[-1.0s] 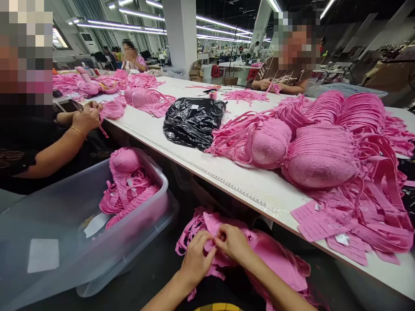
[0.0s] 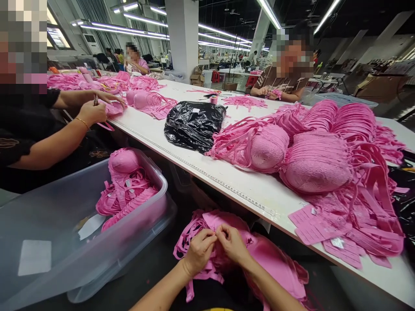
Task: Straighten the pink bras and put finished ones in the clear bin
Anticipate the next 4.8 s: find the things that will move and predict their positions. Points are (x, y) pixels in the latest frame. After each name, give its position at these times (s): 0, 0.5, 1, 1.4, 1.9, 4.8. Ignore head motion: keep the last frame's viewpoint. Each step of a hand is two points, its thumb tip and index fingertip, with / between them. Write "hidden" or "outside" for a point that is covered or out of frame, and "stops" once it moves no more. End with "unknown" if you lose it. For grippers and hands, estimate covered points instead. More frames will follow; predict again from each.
pink bra: (241, 251) (241, 250) (239, 251) (240, 251) (240, 248) (243, 263)
left hand: (211, 239)/(220, 238) (211, 239)/(217, 241) (216, 232)/(221, 233) (217, 234)/(215, 235) (213, 232)/(213, 232) (210, 242)/(204, 239)
right hand: (216, 232)/(218, 240) (217, 232)/(220, 242) (218, 223)/(225, 234) (215, 229)/(221, 239) (214, 230)/(219, 240) (234, 243)/(227, 231)

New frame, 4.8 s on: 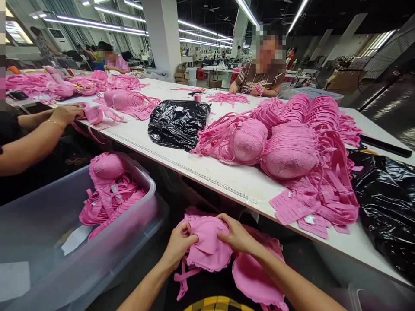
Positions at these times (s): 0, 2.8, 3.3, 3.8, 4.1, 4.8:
pink bra: (231, 252) (226, 250) (224, 250) (221, 259) (222, 264) (225, 264)
left hand: (199, 237)/(193, 235) (208, 239)/(199, 237) unknown
right hand: (222, 234)/(216, 224) (216, 240)/(204, 223) (213, 242)/(200, 224) (204, 248)/(198, 235) (205, 241)/(207, 255) (220, 260)/(204, 231)

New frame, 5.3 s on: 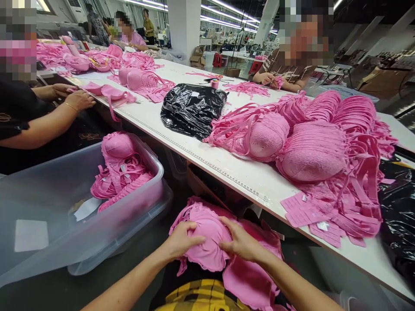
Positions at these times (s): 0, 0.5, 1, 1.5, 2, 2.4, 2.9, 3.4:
pink bra: (228, 253) (229, 249) (229, 247) (227, 243) (225, 243) (222, 243) (220, 249) (224, 251)
left hand: (206, 239)/(195, 240) (205, 231)/(197, 238) (199, 230)/(196, 240) (200, 226)/(199, 212) (200, 224)/(202, 211) (197, 234)/(198, 224) (180, 216)/(182, 230) (192, 224)/(188, 230)
right hand: (220, 248)/(213, 218) (217, 242)/(212, 216) (214, 233)/(213, 224) (214, 228)/(216, 224) (209, 222)/(209, 220) (210, 226)/(204, 212) (201, 227)/(197, 216) (210, 245)/(205, 209)

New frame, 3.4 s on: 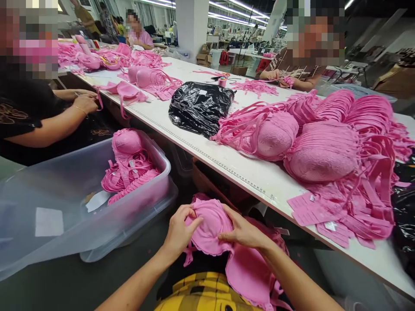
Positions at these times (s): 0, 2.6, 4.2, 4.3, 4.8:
pink bra: (231, 244) (215, 240) stops
pink oval bra pad: hidden hidden hidden (188, 121) (214, 208)
left hand: (200, 217)/(197, 223) (174, 187)/(177, 185) (184, 98)/(190, 98) (181, 100)/(186, 97) (212, 218)/(210, 193)
right hand: (217, 238)/(213, 204) (302, 175)/(295, 175) unknown

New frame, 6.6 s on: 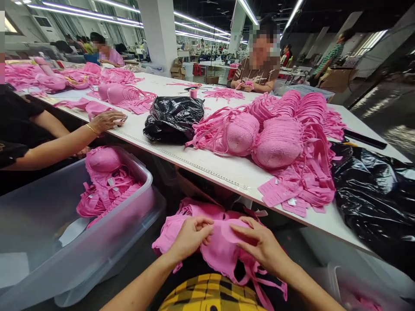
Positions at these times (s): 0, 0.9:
pink oval bra pad: (227, 235) (247, 257)
left hand: (214, 229)/(216, 229) (236, 257)/(241, 254)
right hand: (233, 243)/(223, 228) (252, 270)/(244, 259)

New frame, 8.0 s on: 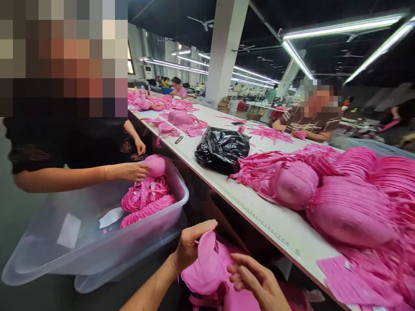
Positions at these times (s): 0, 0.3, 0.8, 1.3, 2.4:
pink oval bra pad: (207, 253) (236, 273) (250, 269) (274, 288) outside
left hand: (211, 240)/(214, 229) (226, 260)/(233, 250) (245, 270)/(244, 269) (262, 285)/(260, 280) outside

